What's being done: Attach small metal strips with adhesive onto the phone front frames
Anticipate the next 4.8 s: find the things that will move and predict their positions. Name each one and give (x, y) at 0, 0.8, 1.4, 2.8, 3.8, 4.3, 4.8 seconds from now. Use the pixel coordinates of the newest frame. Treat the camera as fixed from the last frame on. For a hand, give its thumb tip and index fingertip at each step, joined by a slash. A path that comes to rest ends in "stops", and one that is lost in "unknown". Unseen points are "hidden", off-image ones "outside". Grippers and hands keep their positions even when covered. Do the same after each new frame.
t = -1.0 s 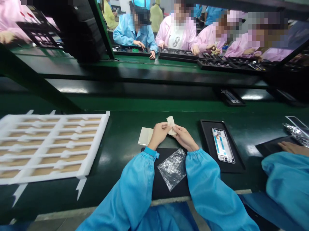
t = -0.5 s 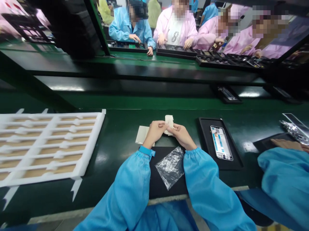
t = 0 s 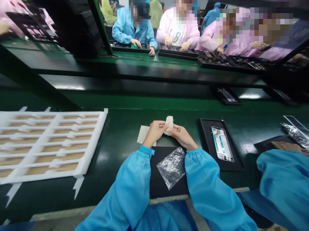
left hand: (169, 127)/(170, 126) (169, 126)/(169, 124) (166, 125)/(164, 124) (165, 125)/(164, 126) (168, 129)/(168, 130) (167, 129)/(167, 128) (166, 129)/(166, 130)
right hand: (169, 130)/(166, 125) (168, 131)/(166, 124) (172, 128)/(168, 122) (177, 121)/(173, 121) (170, 126)/(171, 124) (170, 128)/(170, 123) (169, 132)/(168, 125)

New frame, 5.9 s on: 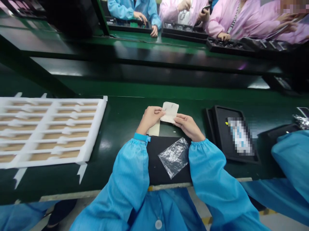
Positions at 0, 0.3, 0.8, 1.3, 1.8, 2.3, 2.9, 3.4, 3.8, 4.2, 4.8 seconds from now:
cream adhesive backing sheet: (169, 112) (170, 112) (167, 117) (167, 119) (167, 119) (176, 123) (175, 118) (175, 118) (167, 106) (175, 106) (172, 111)
left hand: (166, 113)/(166, 113) (166, 113)/(166, 112) (166, 119)/(167, 116) (164, 119)/(163, 118) (165, 119)/(163, 118) (175, 122)/(172, 122) (173, 119)/(170, 119) (172, 117)/(168, 118) (164, 108)/(160, 112) (178, 109)/(173, 117) (175, 113)/(171, 119)
right hand: (173, 118)/(172, 115) (173, 118)/(172, 114) (176, 113)/(177, 110) (176, 117)/(176, 111) (176, 114)/(176, 110) (170, 118)/(174, 116) (173, 116)/(175, 115) (173, 116)/(173, 113) (179, 114)/(180, 110) (174, 115)/(174, 116) (179, 112)/(176, 113)

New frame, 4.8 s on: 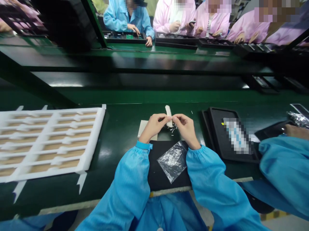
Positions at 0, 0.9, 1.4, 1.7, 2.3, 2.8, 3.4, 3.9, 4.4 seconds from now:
cream adhesive backing sheet: (168, 116) (172, 118) (172, 119) (170, 121) (167, 120) (171, 121) (206, 95) hidden hidden
left hand: (171, 117)/(168, 124) (170, 120)/(168, 119) (169, 120)/(168, 113) (168, 118)/(169, 114) (169, 117)/(168, 115) (173, 119)/(170, 118) (146, 104)/(150, 112) (156, 115)/(158, 124) (156, 114)/(158, 124)
right hand: (175, 116)/(173, 117) (175, 118)/(177, 117) (176, 118)/(175, 116) (177, 122)/(174, 123) (176, 122)/(171, 124) (174, 117)/(174, 124) (220, 91)/(209, 92) unknown

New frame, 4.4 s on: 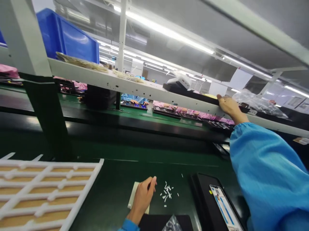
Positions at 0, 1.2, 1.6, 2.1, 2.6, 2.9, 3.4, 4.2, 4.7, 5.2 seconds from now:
small clear plastic bag: (172, 225) outside outside outside (164, 214) (165, 211) (150, 199) (163, 211) (167, 208) (164, 203)
bunch of small metal strips: (167, 192) (167, 192) (167, 192) (167, 192) (167, 192) (167, 192) (167, 192) (170, 198) (173, 197) (173, 197)
left hand: (156, 175)/(156, 186) outside outside (164, 220)/outside outside/(159, 183) (175, 226)/(162, 190) (159, 206)/(144, 179) (169, 222)/(162, 190) (172, 218)/(169, 185) (173, 212)/(165, 182)

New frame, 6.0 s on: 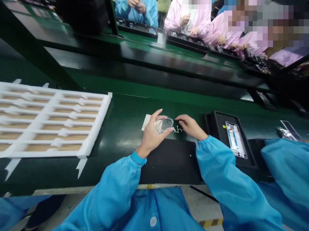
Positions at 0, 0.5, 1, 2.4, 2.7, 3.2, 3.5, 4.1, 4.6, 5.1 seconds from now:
small clear plastic bag: (163, 125) (164, 127) (166, 129) (168, 130) (168, 130) (168, 131) (169, 131) (169, 133) stops
left hand: (171, 129)/(160, 111) (172, 130)/(162, 111) (173, 133)/(165, 113) (173, 136)/(169, 116) (172, 135)/(169, 116) (173, 135)/(169, 117) (174, 135)/(169, 117) (174, 137)/(171, 118) stops
right hand: (179, 122)/(173, 122) (184, 127)/(179, 123) (180, 133)/(174, 133) (183, 122)/(181, 119) (181, 133)/(175, 129) (181, 132)/(175, 128) (182, 130)/(177, 133) (183, 134)/(178, 135) (185, 131)/(183, 132) (176, 128)/(173, 129)

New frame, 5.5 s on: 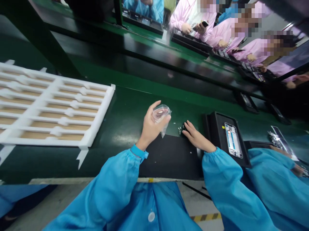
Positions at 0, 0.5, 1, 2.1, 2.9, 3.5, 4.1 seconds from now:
small clear plastic bag: (161, 117) (155, 115) (156, 116) (160, 117) (176, 131) (170, 125) (169, 123)
left hand: (170, 117)/(161, 102) (160, 110)/(154, 100) (162, 112)/(155, 101) (168, 117)/(158, 101) (180, 137)/(180, 116) (177, 130)/(172, 110) (176, 128)/(170, 109)
right hand: (182, 130)/(182, 123) (178, 131)/(171, 124) (183, 140)/(178, 131) (181, 130)/(178, 129) (188, 126)/(187, 126) (188, 125)/(184, 123) (180, 129)/(179, 130)

